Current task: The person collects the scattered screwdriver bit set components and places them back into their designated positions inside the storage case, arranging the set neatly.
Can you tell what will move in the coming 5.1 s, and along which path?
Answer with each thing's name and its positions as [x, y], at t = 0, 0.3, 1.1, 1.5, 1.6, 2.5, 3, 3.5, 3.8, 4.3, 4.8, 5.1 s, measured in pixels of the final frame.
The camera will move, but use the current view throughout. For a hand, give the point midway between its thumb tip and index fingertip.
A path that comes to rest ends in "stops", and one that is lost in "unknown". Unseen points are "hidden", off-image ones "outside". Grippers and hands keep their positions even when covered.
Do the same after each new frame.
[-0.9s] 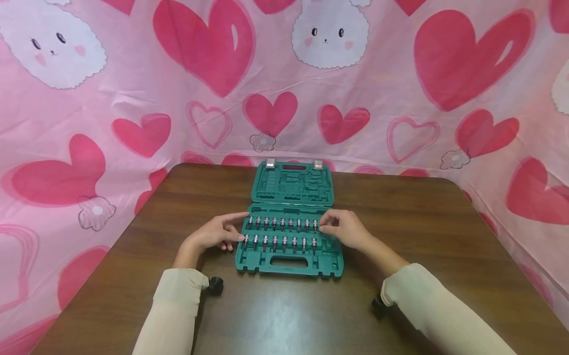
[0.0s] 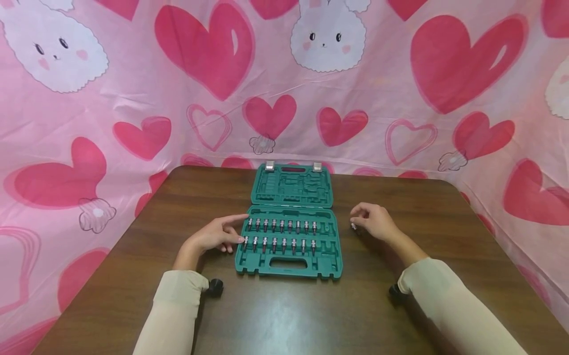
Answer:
silver and black screwdriver bit socket: hidden hidden [355, 221] [357, 220] [357, 221] [359, 219] [343, 219] [330, 221] [326, 224] stops
right hand: [353, 219] [355, 217] [357, 222] [359, 223] [359, 224] [360, 222] [343, 221] [331, 223] [326, 225] stops

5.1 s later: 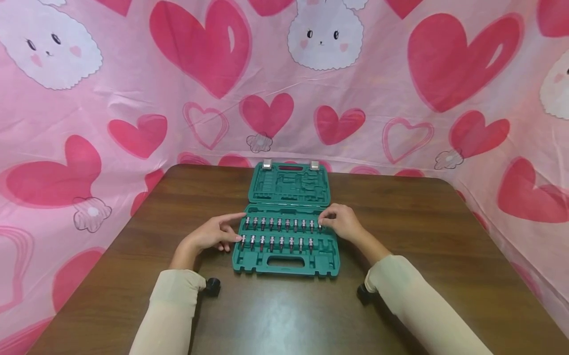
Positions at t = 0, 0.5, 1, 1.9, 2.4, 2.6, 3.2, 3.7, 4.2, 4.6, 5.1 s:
silver and black screwdriver bit socket: hidden hidden hidden hidden [351, 225] [351, 225] [352, 225] [349, 223] [341, 221] [335, 224] [328, 229]
right hand: [319, 222] [320, 222] [322, 223] [346, 221] [348, 225] [348, 227] [351, 228] [348, 225] [341, 223] [335, 226] [328, 232]

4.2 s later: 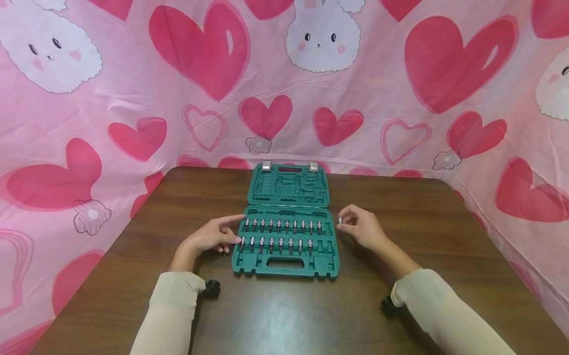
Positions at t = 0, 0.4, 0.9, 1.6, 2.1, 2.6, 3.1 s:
silver and black screwdriver bit socket: [340, 222] [334, 225] [327, 230] [321, 240] [320, 244] [320, 245] hidden
right hand: [340, 224] [334, 227] [327, 233] [320, 239] stops

